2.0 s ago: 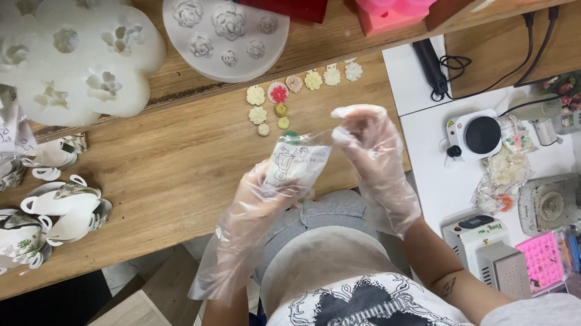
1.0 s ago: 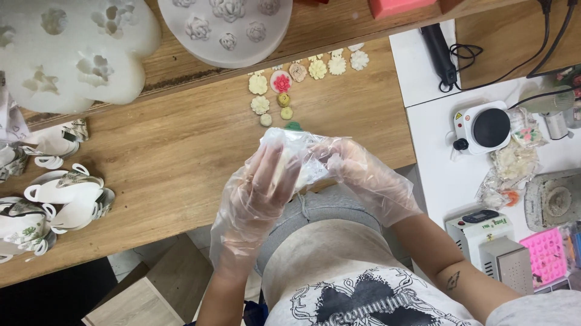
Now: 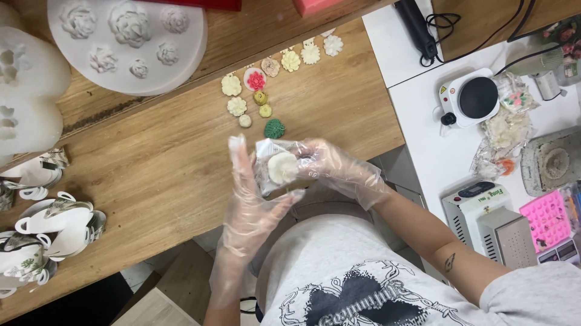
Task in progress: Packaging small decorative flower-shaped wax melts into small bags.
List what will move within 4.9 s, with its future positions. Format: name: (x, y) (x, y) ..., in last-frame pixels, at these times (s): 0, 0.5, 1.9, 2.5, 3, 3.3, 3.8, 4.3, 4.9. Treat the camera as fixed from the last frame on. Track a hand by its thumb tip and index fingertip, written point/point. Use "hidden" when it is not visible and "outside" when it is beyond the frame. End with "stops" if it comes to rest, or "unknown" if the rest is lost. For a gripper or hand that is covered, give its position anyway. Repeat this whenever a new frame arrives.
small printed plastic bag: (277, 165) (273, 164) (198, 195) (196, 193) (196, 194) (198, 195) (198, 190) (196, 190) (210, 191)
flat white wax flower: (282, 168) (277, 165) (319, 91) (314, 74) (312, 71) (312, 71) (312, 73) (308, 71) (303, 73)
left hand: (293, 183)/(253, 141) (260, 154)/(261, 153) (179, 198)/(180, 199) (177, 199)/(179, 199) (179, 201)/(178, 200) (179, 201)/(179, 199) (179, 194)/(180, 196) (175, 195)/(179, 198) (188, 194)/(191, 196)
right hand: (295, 173)/(283, 159) (290, 168)/(285, 157) (322, 97)/(321, 99) (314, 79)/(313, 81) (320, 83)/(329, 86) (320, 98)/(321, 91) (294, 88)/(326, 66) (295, 79)/(317, 65) (294, 86)/(310, 68)

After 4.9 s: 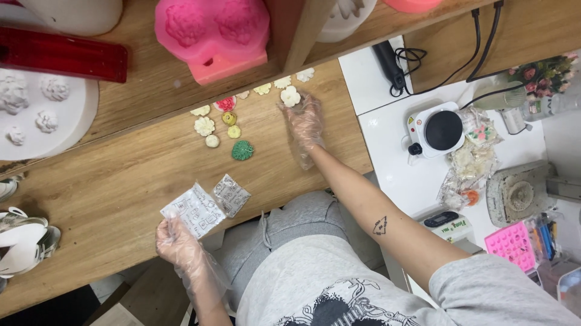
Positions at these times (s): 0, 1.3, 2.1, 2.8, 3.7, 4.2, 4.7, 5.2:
small printed plastic bag: (194, 212) (220, 182) (213, 202) (218, 215) (240, 183) (223, 194) (224, 195) (237, 201)
left hand: (171, 215)/(175, 217) (210, 204)/(211, 211) (205, 192)/(187, 168) (200, 211)/(198, 198) (170, 208)/(167, 213) (179, 207)/(164, 198) (240, 199)/(221, 176) (241, 205)/(230, 182)
right hand: (282, 108)/(298, 91) (239, 174)/(242, 165) (229, 179)/(223, 159) (241, 196)/(230, 187) (248, 179)/(251, 176) (224, 185)/(230, 180) (213, 187)/(210, 181) (276, 178)/(277, 169)

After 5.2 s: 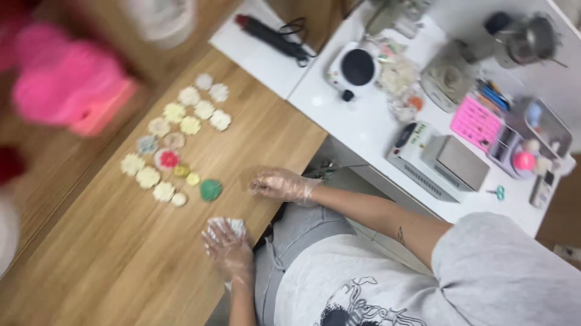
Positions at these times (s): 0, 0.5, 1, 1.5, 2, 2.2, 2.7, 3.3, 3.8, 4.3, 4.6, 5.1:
small printed plastic bag: hidden (408, 112) (375, 125) (220, 200) (206, 219) (205, 229) (191, 224) (184, 235) (183, 299) (202, 282) (208, 285) (198, 259)
small ruffled white wax flower: hidden hidden hidden (221, 202) (205, 221) (204, 231) (187, 229) (179, 238) hidden hidden hidden (183, 265)
left hand: (245, 234)/(223, 220) (252, 229)/(218, 215) (246, 238)/(214, 228) (223, 217)/(203, 196) (205, 230)/(206, 223) (203, 235)/(200, 218) (202, 247)/(163, 233) (193, 256)/(181, 235) (147, 269)/(184, 247) (177, 253)/(208, 236) (178, 255)/(214, 236) (204, 242)/(170, 244)
right hand: (260, 194)/(257, 186) (411, 114)/(424, 107) (378, 134)/(386, 127) (232, 186)/(231, 202) (218, 236)/(211, 226) (215, 245)/(209, 236) (213, 222)/(213, 210) (209, 237)/(209, 223) (184, 282)/(148, 261) (200, 278)/(191, 264) (203, 280)/(198, 270) (202, 241)/(210, 242)

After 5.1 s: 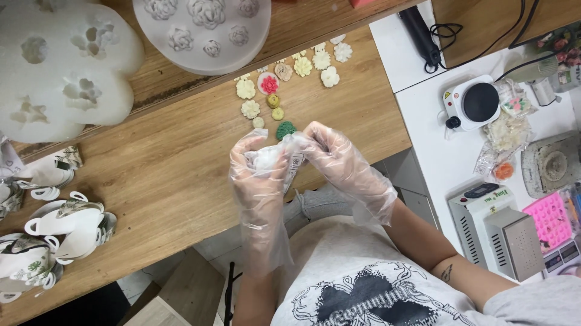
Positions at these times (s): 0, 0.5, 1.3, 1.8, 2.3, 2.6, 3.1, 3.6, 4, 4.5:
small printed plastic bag: (280, 163) (286, 157) (275, 137) (294, 135) (284, 162) (293, 156) (288, 156) (283, 159) (297, 178) (300, 183)
small ruffled white wax flower: (265, 160) (262, 152) (260, 145) (284, 130) hidden hidden hidden hidden hidden hidden
left hand: (289, 153)/(261, 138) (279, 143)/(260, 135) (278, 151)/(252, 129) (300, 178)/(271, 128) (262, 158)/(270, 150) (265, 162)/(276, 151) (277, 164)/(271, 151) (283, 163)/(280, 148) (278, 170)/(276, 158) (290, 169)/(285, 151)
right hand: (297, 147)/(299, 154) (297, 149)/(288, 152) (301, 142)/(305, 142) (318, 120)/(306, 103) (296, 151)/(291, 136) (305, 131)/(309, 138) (289, 124)/(295, 110) (285, 153)/(293, 151) (305, 144)/(310, 150) (310, 151)/(298, 149)

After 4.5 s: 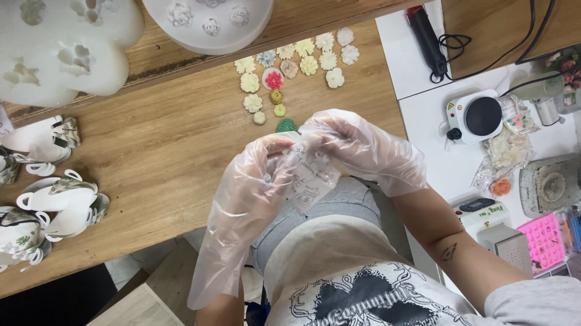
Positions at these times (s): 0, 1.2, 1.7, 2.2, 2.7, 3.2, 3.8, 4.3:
small printed plastic bag: (305, 175) (313, 153) (290, 144) (267, 132) (277, 135) (266, 140) (235, 143) (212, 166)
small ruffled white wax flower: hidden (303, 140) (269, 139) (244, 135) (265, 147) (293, 150) (333, 122) (344, 105)
left hand: (296, 160)/(293, 142) (274, 126)/(285, 128) (242, 121)/(266, 92) (242, 141)/(215, 91) (233, 153)/(219, 92) (249, 146)/(221, 93) (200, 142)/(184, 114) (179, 167)/(166, 147)
right hand: (318, 144)/(305, 141) (325, 138)/(318, 138) (319, 174)/(322, 153) (307, 173)/(295, 158) (301, 147)/(285, 139) (304, 149)/(293, 130) (332, 131)/(327, 113) (337, 113)/(342, 98)

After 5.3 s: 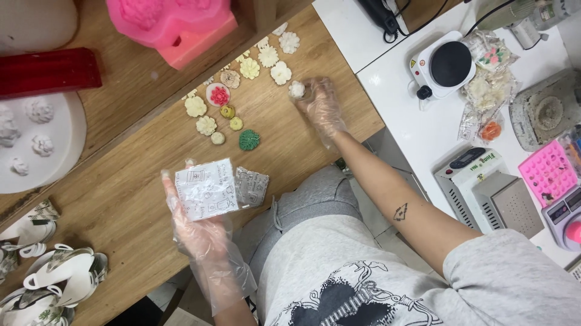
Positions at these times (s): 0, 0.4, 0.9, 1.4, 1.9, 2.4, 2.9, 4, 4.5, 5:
small printed plastic bag: (207, 189) (199, 199) (195, 194) (214, 164) (236, 170) (242, 188) (247, 178) (243, 172) (252, 178) (242, 180)
small ruffled white wax flower: (296, 90) (304, 62) stops
left hand: (171, 199)/(163, 174) (163, 210)/(154, 186) (160, 208)/(150, 185) (217, 192)/(169, 184) (248, 185)/(233, 173) (224, 190)/(181, 157) (232, 177)/(211, 155) (226, 178)/(225, 172) (157, 185)/(148, 180) (245, 194)/(229, 182)
right hand: (290, 104)/(302, 81) (298, 74)/(308, 60) (315, 62)/(312, 62) (234, 176)/(225, 164) (248, 169)/(240, 160) (253, 171)/(249, 160) (251, 148)/(241, 124) (252, 162)/(244, 156) (252, 162)/(253, 158) (235, 172)/(226, 169)

